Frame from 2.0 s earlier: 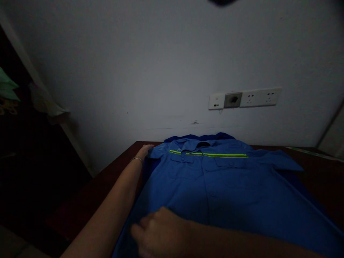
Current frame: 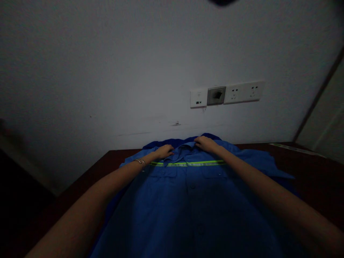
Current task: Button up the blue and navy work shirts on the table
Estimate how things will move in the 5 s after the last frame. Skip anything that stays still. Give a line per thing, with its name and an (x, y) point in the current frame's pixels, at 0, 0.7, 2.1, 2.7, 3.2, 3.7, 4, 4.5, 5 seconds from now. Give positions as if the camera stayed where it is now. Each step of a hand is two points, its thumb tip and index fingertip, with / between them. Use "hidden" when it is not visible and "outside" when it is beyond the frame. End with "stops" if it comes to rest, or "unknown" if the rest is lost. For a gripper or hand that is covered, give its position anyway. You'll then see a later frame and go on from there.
left hand: (174, 154)/(174, 152) (175, 133)/(172, 137) (157, 144)/(154, 146) (146, 153)/(142, 153) (140, 151)/(136, 152) unknown
right hand: (196, 145)/(195, 145) (195, 131)/(199, 132) (235, 139)/(236, 140) (238, 147)/(242, 149) (248, 146)/(251, 146) (243, 155)/(240, 154) (222, 168)/(220, 158) (219, 170)/(219, 160) (218, 165)/(217, 159)

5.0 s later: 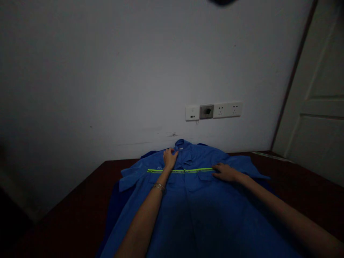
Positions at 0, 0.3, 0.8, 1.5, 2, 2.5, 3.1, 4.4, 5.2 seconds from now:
left hand: (177, 152)/(174, 151) (177, 152)/(175, 152) (177, 152)/(175, 154) (167, 146)/(168, 147) (166, 144)/(167, 144) (168, 148)/(168, 149) (182, 151)/(182, 148) (175, 144)/(177, 142) (173, 151)/(169, 152)
right hand: (212, 172)/(211, 167) (194, 145)/(194, 143) (182, 155)/(184, 149) (183, 148)/(191, 143) (193, 143)/(191, 142) (196, 146)/(196, 149) (192, 142)/(193, 146) (197, 147)/(193, 143) (189, 142)/(187, 141)

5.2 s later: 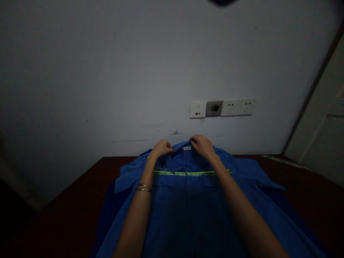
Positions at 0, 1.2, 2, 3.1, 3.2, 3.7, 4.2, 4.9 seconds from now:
left hand: (174, 151)/(170, 151) (164, 157)/(165, 154) (176, 149)/(176, 148) (171, 140)/(172, 140) (171, 140)/(172, 140) (172, 141)/(174, 141) (173, 142)/(174, 141) (168, 150)/(170, 146)
right hand: (192, 142)/(190, 141) (194, 141)/(191, 139) (194, 141)/(191, 139) (171, 167)/(172, 164) (173, 170)/(173, 167) (182, 160)/(180, 160) (197, 145)/(197, 142) (202, 143)/(201, 141)

